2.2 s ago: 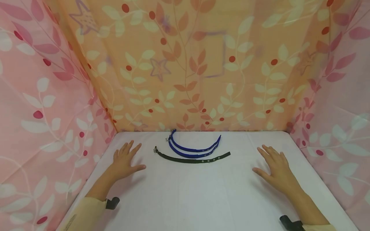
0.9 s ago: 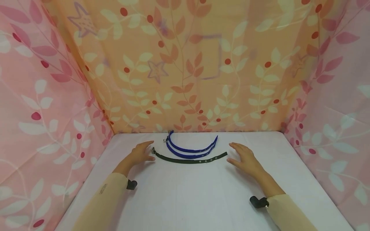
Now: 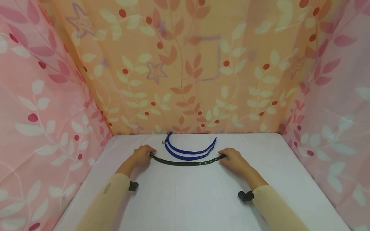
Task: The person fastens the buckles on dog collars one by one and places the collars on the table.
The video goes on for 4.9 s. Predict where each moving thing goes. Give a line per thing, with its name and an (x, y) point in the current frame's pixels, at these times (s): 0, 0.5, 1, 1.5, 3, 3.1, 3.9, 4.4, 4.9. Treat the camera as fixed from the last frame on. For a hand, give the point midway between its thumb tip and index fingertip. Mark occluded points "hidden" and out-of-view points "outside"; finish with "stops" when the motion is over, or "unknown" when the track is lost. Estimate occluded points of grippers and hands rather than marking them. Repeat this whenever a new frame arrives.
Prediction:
dark green dog collar: (187, 164) (187, 164) (188, 163) (192, 164) (211, 197) (210, 199) (210, 203) (210, 201) (208, 204)
left hand: (151, 156) (150, 160) (148, 161) (150, 162) (183, 159) (183, 162) (198, 172) (204, 182) (202, 178)
right hand: (219, 158) (222, 162) (225, 162) (238, 154) (225, 166) (223, 168) (211, 178) (208, 181) (207, 184)

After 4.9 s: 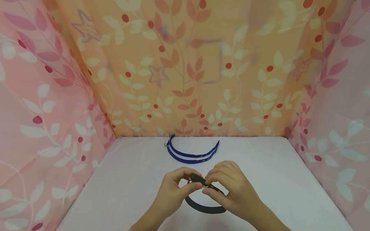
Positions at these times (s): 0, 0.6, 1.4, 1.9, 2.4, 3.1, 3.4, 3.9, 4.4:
dark green dog collar: (206, 209) (206, 202) (207, 204) (204, 200) (201, 199) (201, 199) (198, 197) (198, 198) (198, 201)
left hand: (201, 182) (195, 175) (197, 175) (204, 180) (203, 179) (204, 180) (201, 179) (201, 181) (202, 182)
right hand: (205, 188) (206, 184) (205, 181) (213, 170) (211, 172) (215, 173) (217, 177) (214, 181) (208, 184)

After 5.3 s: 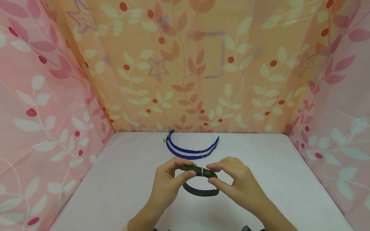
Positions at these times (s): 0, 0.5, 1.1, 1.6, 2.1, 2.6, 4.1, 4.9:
dark green dog collar: (201, 192) (202, 187) (206, 180) (204, 187) (203, 189) (202, 189) (201, 191) (198, 192)
left hand: (193, 169) (185, 164) (198, 171) (200, 175) (200, 175) (201, 175) (199, 172) (200, 177)

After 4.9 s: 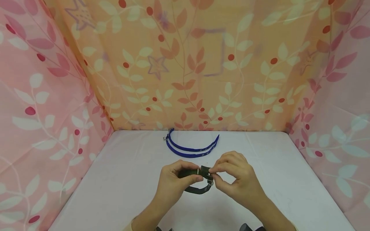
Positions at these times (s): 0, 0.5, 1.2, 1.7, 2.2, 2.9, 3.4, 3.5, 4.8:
dark green dog collar: (198, 191) (197, 193) (198, 176) (196, 169) (199, 167) (199, 162) (200, 160) (200, 162) (198, 164)
left hand: (200, 175) (202, 179) (197, 171) (190, 169) (185, 170) (183, 164) (188, 159) (188, 159) (185, 163)
right hand: (213, 176) (211, 180) (210, 173) (209, 173) (215, 171) (217, 166) (217, 167) (217, 169) (208, 166)

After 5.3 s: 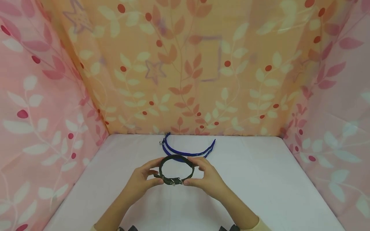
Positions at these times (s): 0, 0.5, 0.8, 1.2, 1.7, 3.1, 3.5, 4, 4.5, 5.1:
dark green dog collar: (176, 170) (160, 175) (155, 174) (154, 174) (154, 177) stops
left hand: (164, 171) (148, 176) (142, 176) (142, 175) (144, 180) (162, 161) (164, 151) (162, 143) (165, 141) (163, 145)
right hand: (184, 171) (169, 176) (162, 176) (160, 177) (161, 178) (187, 166) (201, 157) (212, 148) stops

